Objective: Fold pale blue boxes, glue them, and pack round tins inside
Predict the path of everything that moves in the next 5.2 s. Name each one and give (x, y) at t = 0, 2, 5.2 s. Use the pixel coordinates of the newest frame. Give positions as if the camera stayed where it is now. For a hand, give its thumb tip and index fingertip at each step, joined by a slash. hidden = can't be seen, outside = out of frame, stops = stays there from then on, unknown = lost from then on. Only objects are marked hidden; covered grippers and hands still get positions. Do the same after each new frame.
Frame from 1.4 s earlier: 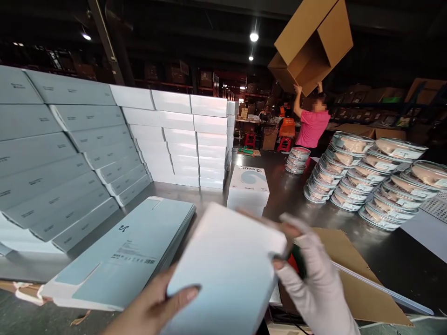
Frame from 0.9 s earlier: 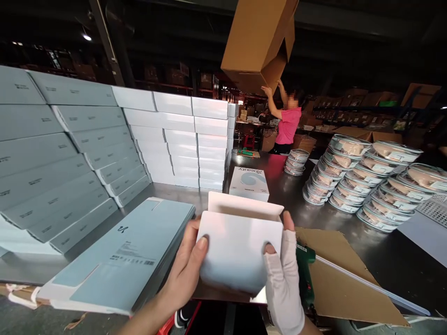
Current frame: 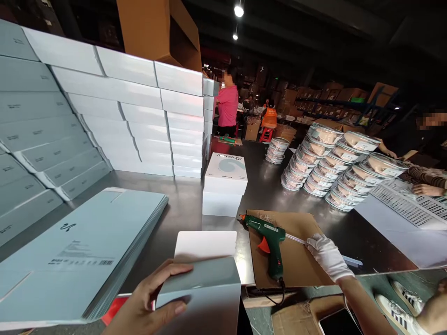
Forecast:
pale blue box: (203, 293) (189, 299) hidden
green hot glue gun: (269, 240) hidden (278, 230)
left hand: (186, 295)/(192, 271) (158, 333)/(167, 284) unknown

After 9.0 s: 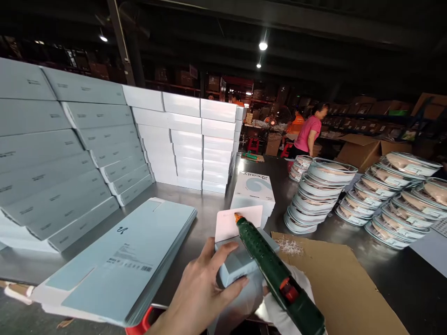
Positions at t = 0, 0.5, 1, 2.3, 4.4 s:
pale blue box: (241, 265) (236, 271) (229, 268) (282, 188) (257, 181)
pale blue box: (122, 256) (122, 256) (122, 256) (122, 256) (232, 268)
green hot glue gun: (276, 274) (317, 275) hidden (302, 282) (302, 282)
left hand: (235, 273)/(239, 249) (219, 273)/(224, 246) (209, 285)/(220, 257) (185, 231)/(179, 215) (208, 277)/(206, 243)
right hand: (262, 291)/(258, 282) (305, 290)/(294, 294) unknown

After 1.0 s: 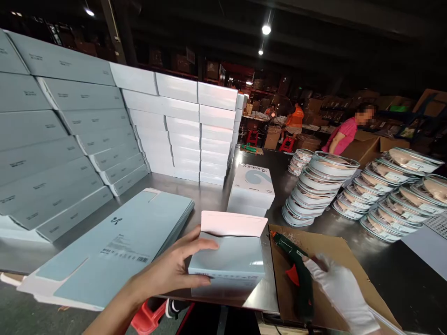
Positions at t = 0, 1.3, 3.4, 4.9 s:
pale blue box: (228, 261) (285, 180) (258, 173) (258, 173)
pale blue box: (115, 244) (115, 244) (231, 261) (225, 321)
green hot glue gun: hidden (305, 278) (305, 278) (295, 267)
left hand: (207, 276)/(218, 249) (181, 223)/(175, 206) (206, 270)/(204, 235) outside/(210, 289)

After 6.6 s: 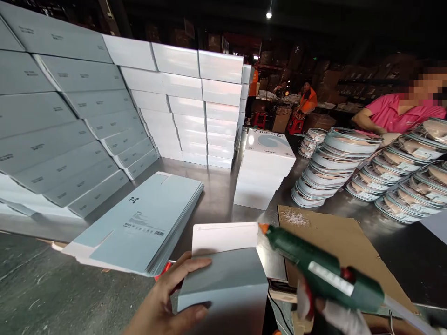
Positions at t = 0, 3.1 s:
pale blue box: (225, 284) (245, 242)
green hot glue gun: (321, 270) (306, 238)
round Sbeauty tin: (353, 142) (245, 228)
left hand: (204, 303)/(207, 263) (218, 260)/(219, 216)
right hand: (312, 283)/(302, 284) (303, 250)/(303, 222)

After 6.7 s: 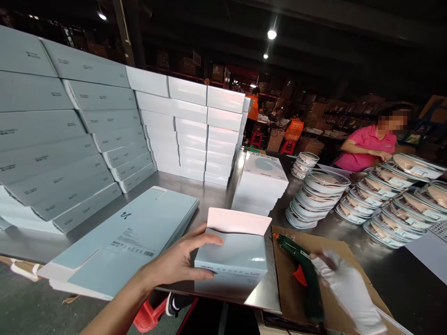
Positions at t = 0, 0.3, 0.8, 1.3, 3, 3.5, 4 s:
pale blue box: (233, 256) (234, 260) (231, 258) hidden (274, 160) stops
pale blue box: (126, 237) (126, 237) (126, 237) (126, 237) (224, 294) (245, 264) (211, 296)
left hand: (210, 277)/(222, 247) (213, 274)/(210, 235) (209, 265)/(213, 254) (204, 231)/(206, 222) (191, 298)/(206, 258) (206, 240)/(212, 219) (204, 303)/(209, 274)
right hand: (303, 258)/(308, 255) (260, 279)/(265, 236) (258, 275)/(261, 248) unknown

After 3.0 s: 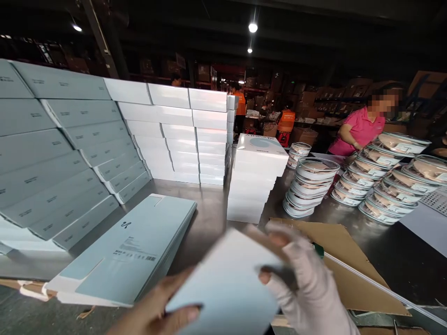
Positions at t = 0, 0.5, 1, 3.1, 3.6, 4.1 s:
pale blue box: (223, 284) (241, 254) (215, 288) (226, 298) (224, 316) (229, 319)
green hot glue gun: (318, 253) (318, 253) (318, 253) hidden (314, 252) (309, 253)
left hand: (192, 291)/(204, 253) (199, 235)/(205, 216) (206, 294)/(208, 268) (211, 328)/(214, 283) outside/(202, 294) (210, 332)/(207, 295)
right hand: (265, 275)/(269, 248) (266, 251)/(282, 216) (324, 241)/(320, 233) unknown

